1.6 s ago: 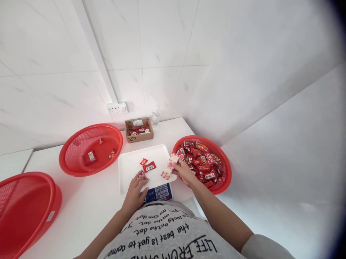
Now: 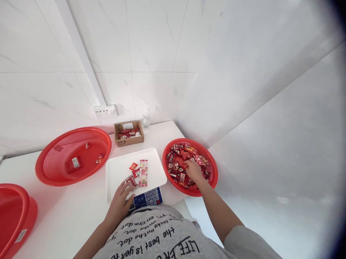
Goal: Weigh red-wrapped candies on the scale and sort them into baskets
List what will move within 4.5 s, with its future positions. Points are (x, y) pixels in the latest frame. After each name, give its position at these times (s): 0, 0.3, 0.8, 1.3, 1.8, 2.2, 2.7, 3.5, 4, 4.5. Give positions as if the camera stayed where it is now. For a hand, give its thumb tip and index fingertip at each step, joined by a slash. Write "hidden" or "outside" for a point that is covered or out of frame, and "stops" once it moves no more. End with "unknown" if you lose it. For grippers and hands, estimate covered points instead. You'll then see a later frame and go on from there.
red square packet: hidden hidden (178, 167) (147, 189) (148, 188) (157, 177) (155, 178) (160, 175) stops
left hand: (133, 195)/(134, 187) (132, 195)/(134, 188) (134, 195)/(136, 188) (141, 193)/(142, 197) (139, 190)/(141, 188) (146, 195)/(148, 183) (140, 192)/(143, 184) (144, 179)/(142, 167) (138, 182)/(140, 170) (134, 182)/(138, 173)
right hand: (188, 168)/(183, 163) (191, 171)/(185, 167) (182, 160)/(181, 159) (150, 183)/(149, 178) (151, 181)/(151, 182) (161, 173)/(162, 171) (158, 175)/(160, 173) (165, 172)/(165, 170) stops

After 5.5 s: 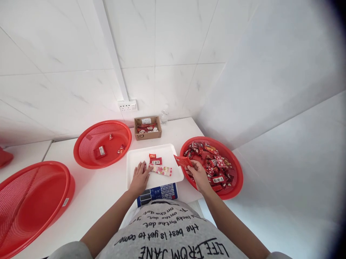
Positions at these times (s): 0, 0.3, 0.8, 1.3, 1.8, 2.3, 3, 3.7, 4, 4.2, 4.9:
red square packet: (183, 161) (203, 158) hidden hidden hidden hidden hidden hidden hidden hidden hidden
red plastic basket: (30, 207) (30, 207) (30, 207) (30, 207) (30, 207) (30, 207) outside (34, 239) (52, 227) (65, 214) (71, 193)
left hand: (147, 174)/(151, 167) (148, 176)/(148, 167) (149, 178)/(148, 168) (154, 174)/(149, 162) (162, 168)/(157, 157) (85, 173)/(80, 172) (63, 182)/(52, 180) unknown
right hand: (188, 165)/(189, 162) (204, 162)/(210, 156) (194, 167)/(192, 165) (176, 167)/(176, 158) (182, 171)/(182, 163) (182, 171)/(184, 164) stops

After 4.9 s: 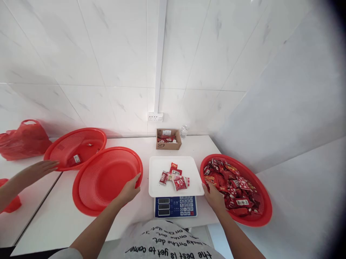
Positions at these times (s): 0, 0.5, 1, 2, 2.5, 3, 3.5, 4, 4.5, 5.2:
pink and white long candy packet: (177, 178) (177, 178) (177, 178) (168, 168) (126, 159) (124, 161) stops
small dark red candy: (164, 178) (164, 178) (162, 178) (159, 177) (144, 176) (131, 174) stops
red candy with round white logo: (180, 183) (180, 183) (180, 183) (166, 174) (150, 166) (137, 160) stops
red plastic basket: (108, 181) (120, 162) stops
left hand: (138, 188)/(139, 174) (137, 178)/(141, 170) (175, 190)/(174, 173) (162, 179)/(163, 174) (148, 162)/(145, 154) (173, 173)/(172, 171) (137, 165)/(131, 160) (138, 163)/(135, 160) (152, 178)/(149, 176) (175, 188)/(173, 186)
right hand: (204, 185)/(206, 182) (204, 184)/(205, 182) (204, 185)/(206, 181) (204, 184)/(205, 181) (204, 184)/(205, 181) (204, 184)/(205, 182) (204, 184)/(206, 182) (204, 183)/(205, 181) (205, 184)/(202, 183) (212, 179)/(211, 174)

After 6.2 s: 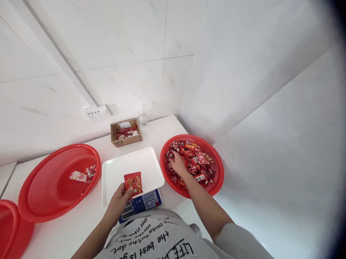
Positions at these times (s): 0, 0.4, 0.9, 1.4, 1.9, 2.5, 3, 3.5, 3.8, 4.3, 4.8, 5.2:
orange-red snack packet: (133, 183) (126, 186) (124, 179) (126, 182) (129, 179) stops
left hand: (134, 185)/(134, 183) (126, 189)/(128, 186) (120, 184)/(121, 177) (123, 183)/(123, 176) (122, 183)/(123, 176) (123, 178)/(124, 172) (122, 179)/(123, 173) (126, 180)/(127, 176) (125, 180)/(127, 175) (125, 183)/(126, 177) (122, 186)/(124, 180) (121, 187)/(123, 182)
right hand: (171, 159)/(171, 151) (170, 169)/(168, 167) (182, 174)/(185, 179) (180, 177)/(180, 174) (177, 176)/(179, 166) (181, 166)/(181, 160) (183, 159)/(184, 151) (175, 167)/(177, 158) (176, 165)/(181, 155) (175, 178)/(169, 172) (175, 173)/(177, 158) (180, 171)/(177, 161)

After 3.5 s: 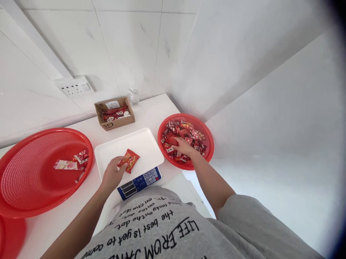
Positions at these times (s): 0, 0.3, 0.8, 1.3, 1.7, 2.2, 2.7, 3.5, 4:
orange-red snack packet: (129, 160) (129, 160) (129, 160) (128, 160) (129, 160) (129, 160) (127, 156) (124, 157) (122, 158)
left hand: (126, 162)/(126, 158) (125, 162)/(125, 157) (125, 164)/(124, 159) (123, 167)/(123, 162) (121, 169)/(122, 164) (125, 170)/(127, 163) (128, 171)/(130, 165) (122, 172)/(123, 166) (141, 168)/(141, 164)
right hand: (172, 145)/(173, 137) (172, 143)/(176, 134) (172, 155)/(165, 150) (171, 151)/(172, 137) (176, 148)/(172, 140) (179, 140)/(179, 139) (183, 141)/(182, 140) (181, 142)/(182, 139) (147, 161)/(147, 157)

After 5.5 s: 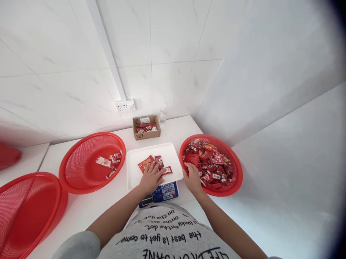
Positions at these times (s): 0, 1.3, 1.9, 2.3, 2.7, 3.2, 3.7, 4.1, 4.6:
red plastic basket: (92, 163) (92, 163) (28, 232) outside stops
red plastic basket: (27, 216) outside (86, 154) (97, 158) (100, 150) stops
orange-red snack packet: (146, 164) (146, 164) (146, 164) (146, 164) (146, 164) (147, 163) (122, 157) (98, 152) (98, 152)
red polka-dot candy packet: hidden (154, 175) (154, 175) (154, 175) (154, 175) (152, 167) (114, 148) (118, 144) (118, 144)
red packet with white panel: (167, 170) (167, 170) (167, 170) (167, 170) (167, 170) (167, 170) (167, 170) (167, 170) (155, 169)
left hand: (163, 180)/(165, 169) (60, 190)/(54, 191) (63, 189)/(72, 174) (107, 181)/(112, 174) (130, 170)/(128, 160) (155, 171)/(152, 162) (119, 146)/(107, 144) (164, 171)/(162, 158) (154, 170)/(156, 167)

